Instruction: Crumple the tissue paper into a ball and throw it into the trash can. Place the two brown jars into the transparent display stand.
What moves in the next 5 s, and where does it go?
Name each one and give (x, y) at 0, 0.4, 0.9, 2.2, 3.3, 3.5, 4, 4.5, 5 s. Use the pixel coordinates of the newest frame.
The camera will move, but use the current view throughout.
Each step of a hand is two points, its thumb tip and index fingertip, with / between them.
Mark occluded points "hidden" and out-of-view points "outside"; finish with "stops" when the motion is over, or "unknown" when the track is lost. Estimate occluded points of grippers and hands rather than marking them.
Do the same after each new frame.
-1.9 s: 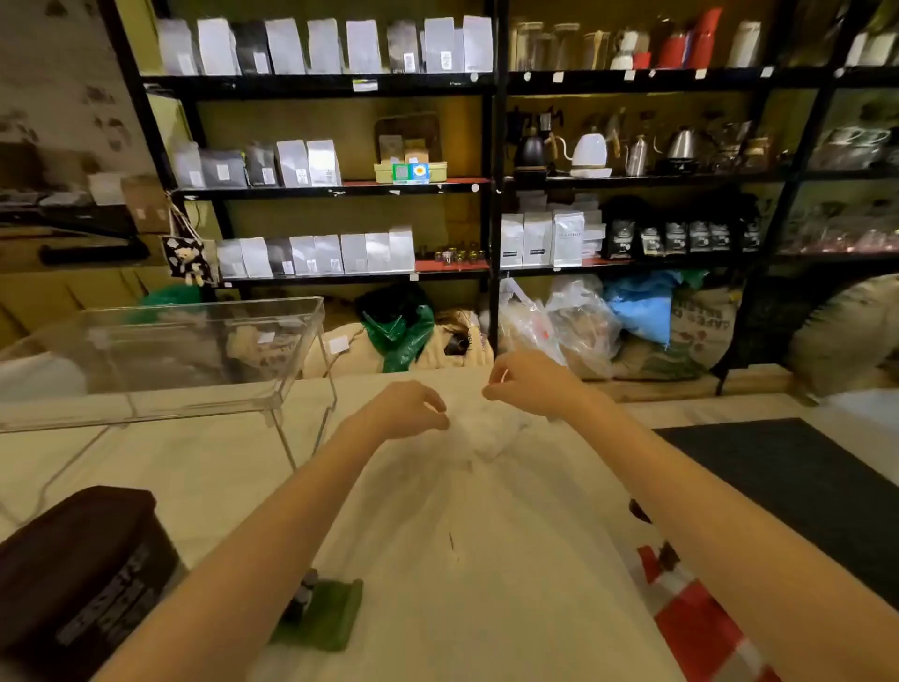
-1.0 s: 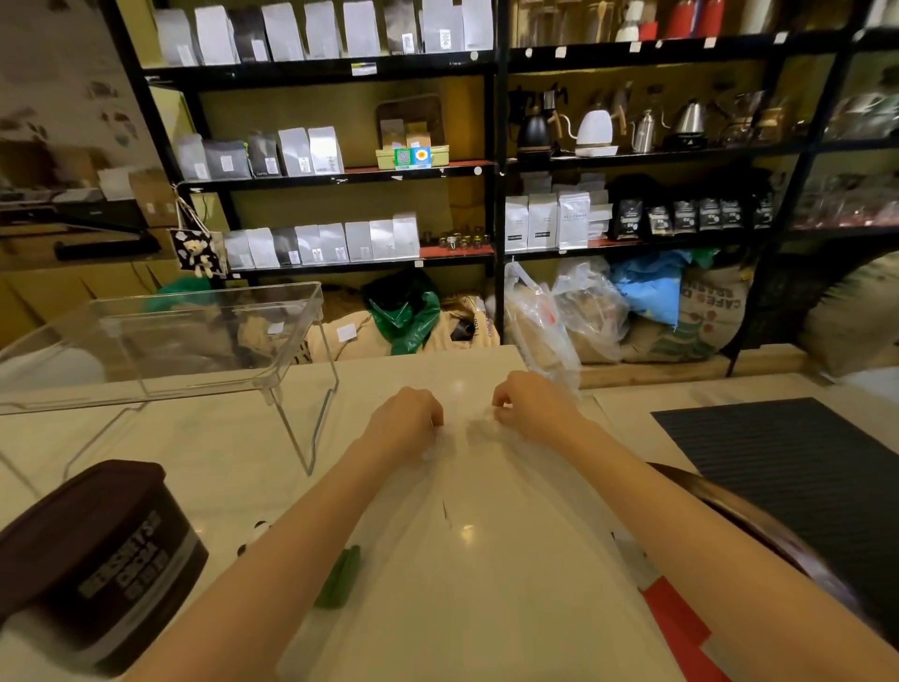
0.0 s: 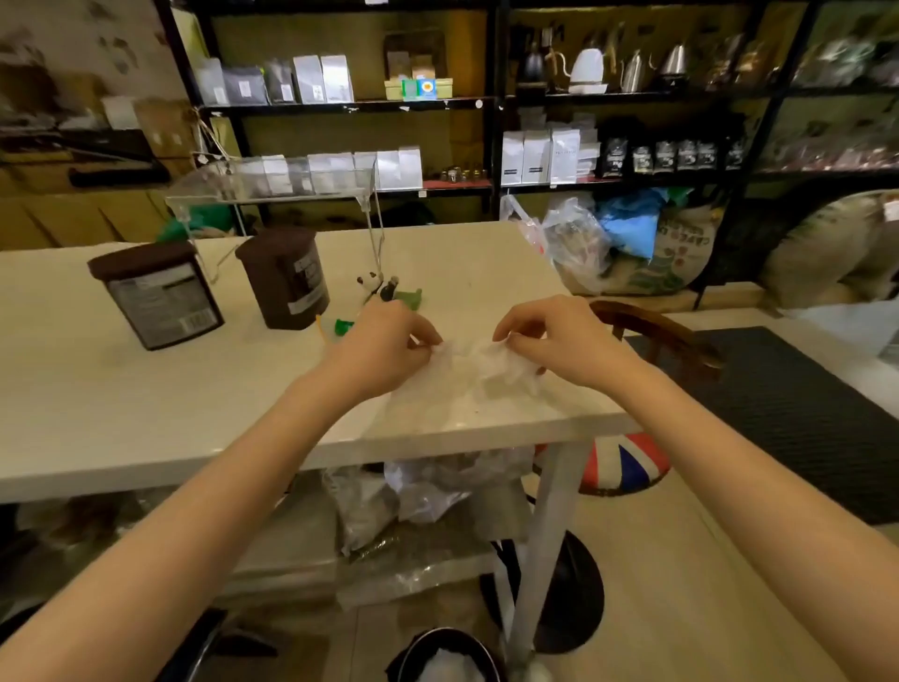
white tissue paper: (471, 370) (428, 600) (457, 680) outside hidden hidden hidden hidden hidden
brown cocoa jar: (159, 295) (159, 295) (159, 295) (159, 295) (159, 295) (159, 295) (159, 295) (169, 297) (117, 193)
left hand: (430, 343)/(443, 332) (387, 599)/(406, 560) (410, 677)/(417, 674) (415, 675)/(407, 665) (202, 307)/(199, 289) (152, 265)/(125, 222) (152, 297)/(70, 231) (150, 305)/(125, 274) (92, 175)/(70, 154)
right hand: (510, 335)/(491, 339) (468, 554)/(445, 555) (483, 669)/(474, 651) (444, 666)/(440, 650) (278, 328)/(281, 316) (223, 274)/(227, 257) (152, 260)/(187, 226) (161, 240)/(185, 270) (116, 117)/(138, 152)

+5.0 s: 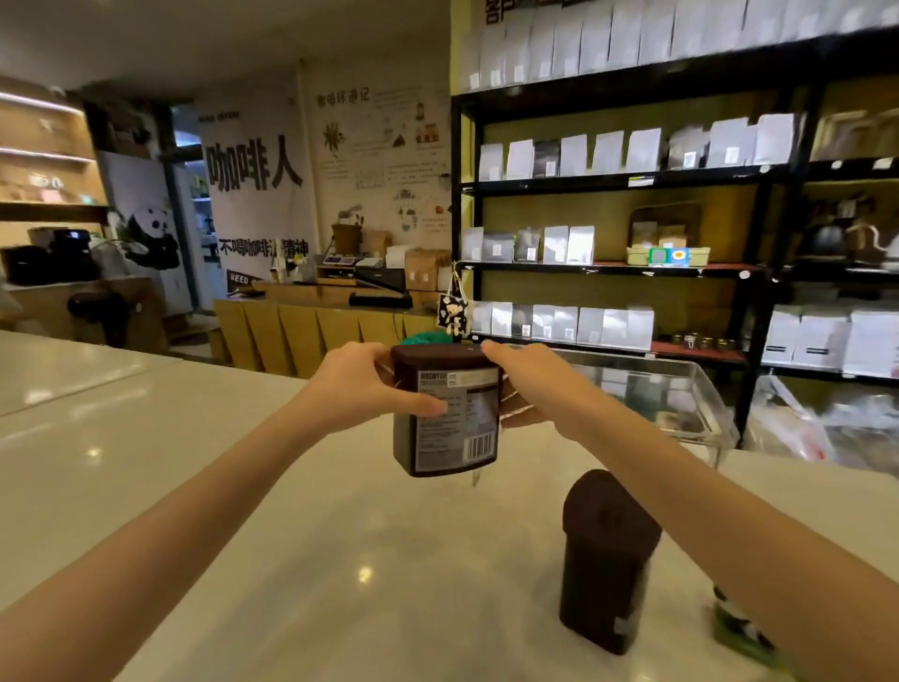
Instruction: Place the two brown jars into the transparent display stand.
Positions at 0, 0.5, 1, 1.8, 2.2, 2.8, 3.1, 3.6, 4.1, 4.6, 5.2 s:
brown cocoa jar: (447, 409) (504, 317) (515, 342) (520, 339) (522, 340) (517, 330) stops
brown cocoa jar: (608, 562) (608, 562) (608, 562) (608, 562) (608, 562) (608, 562) (608, 562) (605, 553) (595, 483) (573, 353) (565, 353)
left hand: (443, 404)/(422, 368) (525, 312)/(481, 288) (533, 337)/(496, 321) (520, 332)/(502, 310) (524, 336)/(505, 316) (560, 393)/(575, 363) (562, 524)/(587, 457) (588, 595)/(605, 521) (581, 508)/(602, 455) (558, 377)/(568, 338) (557, 365)/(560, 341)
right hand: (481, 342)/(479, 368) (542, 269)/(533, 284) (542, 306)/(534, 312) (543, 296)/(534, 305) (546, 298)/(536, 313) (618, 407)/(606, 391) (682, 504)/(660, 454) (610, 579)/(616, 504) (606, 479)/(603, 433) (582, 351)/(599, 311) (574, 342)/(581, 316)

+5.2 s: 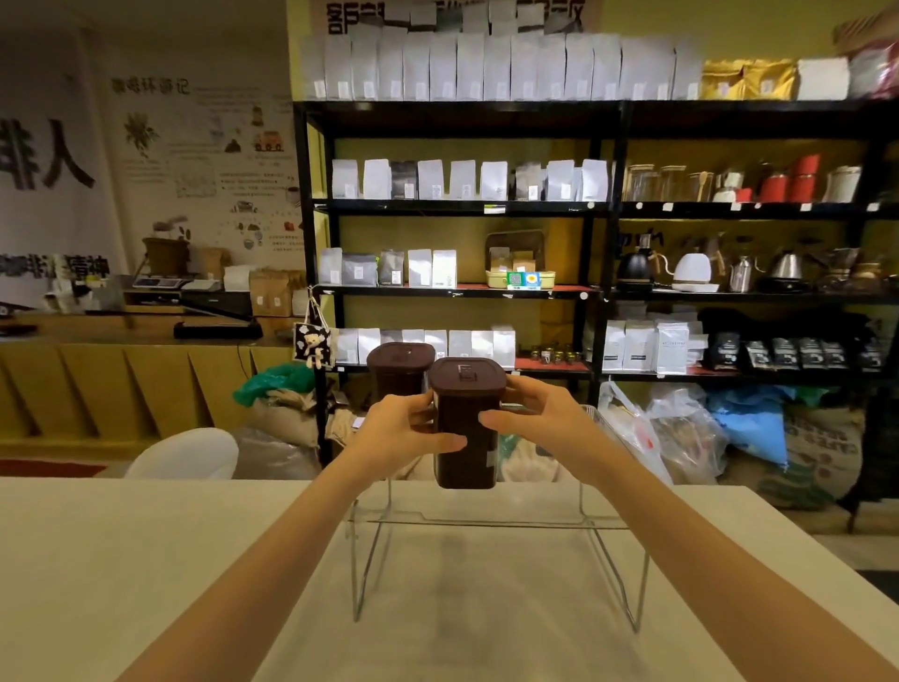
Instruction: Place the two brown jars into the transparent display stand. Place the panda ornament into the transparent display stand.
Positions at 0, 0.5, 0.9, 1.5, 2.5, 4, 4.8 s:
brown cocoa jar: (466, 422) (466, 406) (467, 400) stops
panda ornament on green base: outside outside outside outside outside (574, 392) (561, 415)
left hand: (461, 443)/(458, 405) (461, 415)/(449, 404) (462, 408)/(448, 398) (479, 398)/(451, 407) outside/(722, 680) (573, 396)/(565, 366) (554, 415)/(548, 390)
right hand: (480, 412)/(481, 372) (475, 396)/(476, 367) (478, 392)/(485, 366) (512, 420)/(512, 403) outside (626, 402)/(608, 387) (597, 418)/(583, 423)

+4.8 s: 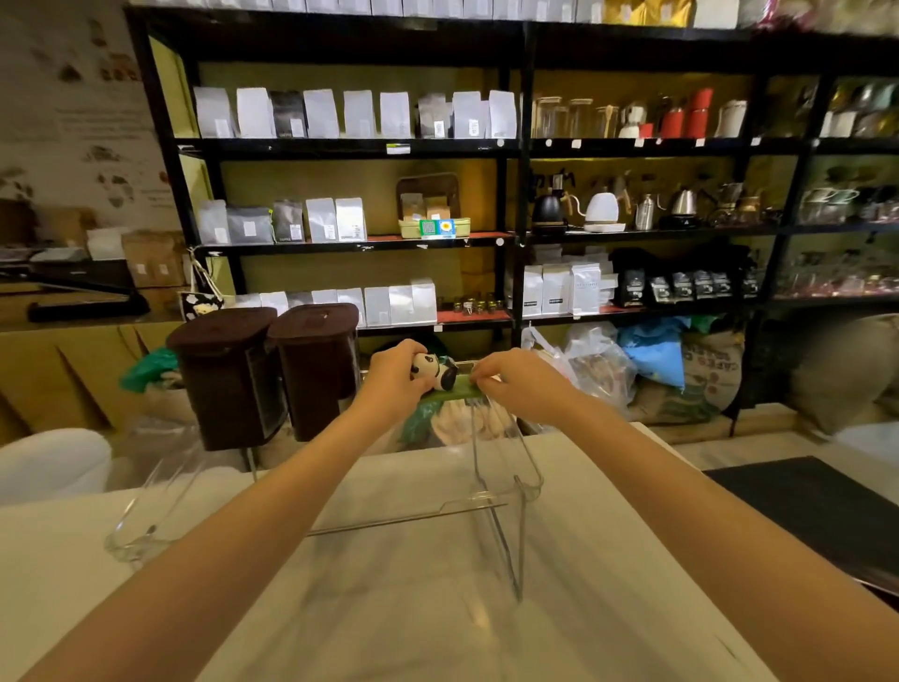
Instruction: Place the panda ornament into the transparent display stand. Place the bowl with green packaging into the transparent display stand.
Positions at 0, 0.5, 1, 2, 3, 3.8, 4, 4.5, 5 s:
orange-rimmed bowl with green packets: hidden hidden hidden outside (519, 488) (462, 409) (458, 410) (453, 400) (460, 403)
left hand: (431, 379)/(427, 350) (432, 368)/(421, 348) (477, 391)/(466, 370) unknown
right hand: (479, 377)/(467, 383) (474, 392)/(467, 391) (527, 425)/(522, 416) outside (611, 500)/(582, 489) (484, 416)/(486, 410) (478, 420)/(485, 400) (476, 400)/(486, 382) (491, 426)/(491, 375)

